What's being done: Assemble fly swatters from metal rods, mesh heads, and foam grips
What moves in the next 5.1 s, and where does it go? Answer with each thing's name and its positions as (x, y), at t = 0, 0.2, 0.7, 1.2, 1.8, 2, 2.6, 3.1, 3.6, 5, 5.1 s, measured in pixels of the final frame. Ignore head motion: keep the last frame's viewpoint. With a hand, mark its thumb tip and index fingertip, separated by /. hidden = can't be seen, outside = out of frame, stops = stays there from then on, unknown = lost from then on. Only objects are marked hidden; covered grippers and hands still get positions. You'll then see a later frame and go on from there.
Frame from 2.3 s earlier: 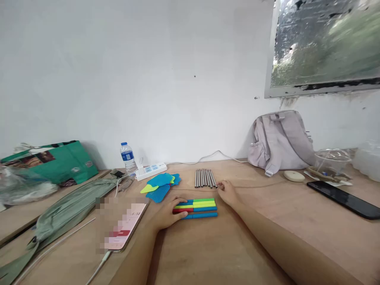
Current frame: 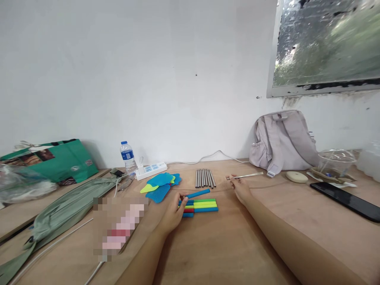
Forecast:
blue foam grip: (198, 194) (198, 194) (199, 195) (199, 204) (193, 205) (196, 208) (205, 213) (208, 216) (205, 211) (235, 202) (246, 198)
metal rod: (245, 176) (236, 178) (235, 190) (227, 193) (219, 197) (217, 198) (219, 205) (219, 210) (219, 203) (259, 200) (242, 184)
left hand: (187, 197)/(188, 200) (187, 197)/(186, 202) (186, 198)/(185, 204) (197, 208)/(198, 205) (197, 207)/(200, 201) (201, 209)/(204, 204) (209, 213)/(211, 213) (212, 217)/(215, 218) (205, 213)/(210, 212) (162, 190)/(163, 189) (159, 189)/(160, 184)
right hand: (230, 176)/(232, 178) (224, 180)/(223, 182) (222, 181)/(219, 192) (207, 194)/(211, 193) unknown

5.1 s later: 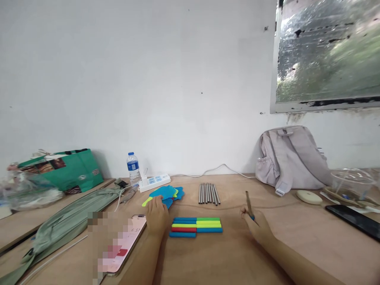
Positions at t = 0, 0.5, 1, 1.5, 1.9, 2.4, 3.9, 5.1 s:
blue foam grip: (254, 219) (253, 219) (261, 224) (261, 225) (261, 226) (261, 226) (247, 219) (248, 218)
metal rod: (249, 203) (251, 193) (265, 201) (266, 202) (265, 203) (264, 203) (228, 211) (229, 212)
blue mesh swatter head: (164, 192) (164, 192) (161, 194) (167, 203) (167, 204) (169, 198) (197, 213) (197, 214)
left hand: (161, 203)/(163, 198) (163, 207)/(167, 195) (164, 206)/(168, 197) (169, 206)/(171, 198) (169, 209)/(171, 199) (170, 197)/(169, 193) (195, 207)/(196, 204) (196, 208)/(196, 205)
right hand: (242, 214)/(243, 219) (247, 198)/(249, 200) (263, 187)/(270, 204) (264, 189)/(270, 205) (262, 189)/(266, 204) (257, 200)/(261, 211) (240, 219)/(233, 213) (240, 219)/(234, 214)

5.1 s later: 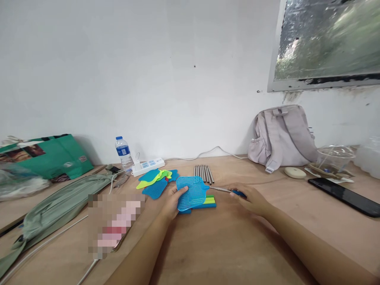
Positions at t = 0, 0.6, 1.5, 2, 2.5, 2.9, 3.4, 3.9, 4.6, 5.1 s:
blue foam grip: (240, 193) (244, 194) (254, 181) (275, 185) (281, 193) stops
metal rod: (221, 189) (226, 196) (239, 172) (265, 179) stops
blue mesh swatter head: (191, 192) (195, 199) (217, 158) (250, 168) stops
metal rod: (211, 174) (211, 174) (211, 174) (211, 174) (211, 174) (211, 174) (212, 175) (216, 176) (228, 166) (230, 172)
blue mesh swatter head: (155, 189) (155, 189) (155, 189) (155, 189) (155, 189) (150, 189) (154, 188) (157, 187) (165, 182) (161, 181)
left hand: (190, 187)/(190, 185) (199, 200)/(194, 190) (172, 183)/(170, 183) (164, 184)/(163, 186) (168, 184)/(167, 186) (160, 186)/(162, 182) (162, 193)/(162, 184) (164, 193)/(165, 183) (167, 189)/(170, 183) (164, 186)/(165, 180)
right hand: (232, 195)/(226, 191) (236, 197)/(233, 199) (247, 182)/(245, 181) (271, 187)/(270, 184) (240, 189)/(234, 185) (219, 186)/(213, 184) (215, 183)/(214, 183) (223, 182)/(221, 183) (235, 175)/(234, 176) (238, 182)/(241, 188)

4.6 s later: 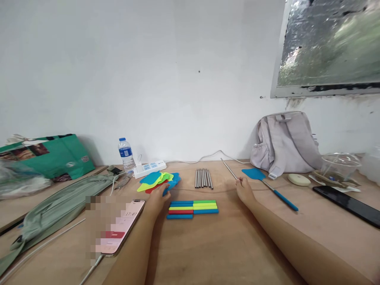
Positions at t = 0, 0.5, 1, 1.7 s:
metal rod: (230, 171) (234, 177) (232, 163) (218, 190)
blue mesh swatter head: (169, 186) (165, 185) (176, 184) (180, 190)
left hand: (169, 192)/(171, 186) (165, 189)/(167, 184) (174, 184)/(166, 180) (176, 183)/(174, 180)
right hand: (237, 180)/(237, 181) (241, 187)/(244, 194) (233, 168)/(235, 177) (225, 193)/(229, 198)

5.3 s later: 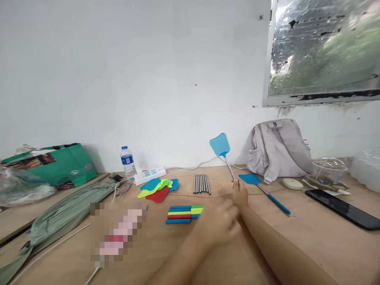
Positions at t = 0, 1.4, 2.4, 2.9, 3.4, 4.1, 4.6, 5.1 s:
metal rod: (231, 172) (232, 205) (237, 202) (241, 210) (242, 211) (229, 198) (240, 210) (240, 215)
blue mesh swatter head: (220, 145) (267, 184) (267, 194) (271, 201) (268, 201) (256, 188) (266, 196) (260, 204)
blue foam grip: hidden (205, 215) (212, 209) (221, 217) (222, 218) (209, 207) (224, 221) (227, 224)
right hand: (235, 179)/(231, 182) (225, 195)/(224, 209) (231, 196)/(226, 206) (230, 205)/(225, 219) (227, 206)/(223, 221) (239, 189)/(238, 195) (243, 198)/(238, 197) (239, 207)/(242, 212)

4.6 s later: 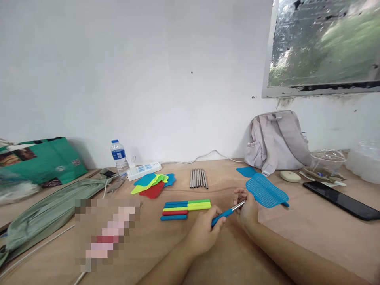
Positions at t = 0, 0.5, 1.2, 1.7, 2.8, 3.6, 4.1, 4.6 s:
metal rod: (239, 206) (238, 210) (220, 179) (199, 177) (225, 179) (262, 182) stops
blue mesh swatter head: (266, 191) (259, 198) (240, 150) (192, 149) (227, 150) (246, 171) stops
blue foam grip: (221, 217) (224, 220) (210, 196) (205, 203) (222, 204) (278, 196) stops
left hand: (223, 218)/(223, 223) (225, 222)/(225, 225) (206, 199)/(210, 200) (206, 198)/(205, 197) (213, 208)/(212, 201) (198, 198)/(198, 198) (197, 197)/(197, 197) (162, 188)/(167, 183)
right hand: (242, 192)/(237, 192) (237, 202)/(240, 207) (225, 196)/(219, 202) (218, 201)/(218, 206) (222, 193)/(221, 193) (271, 184)/(272, 186) (277, 178)/(277, 180) (269, 182)/(268, 183)

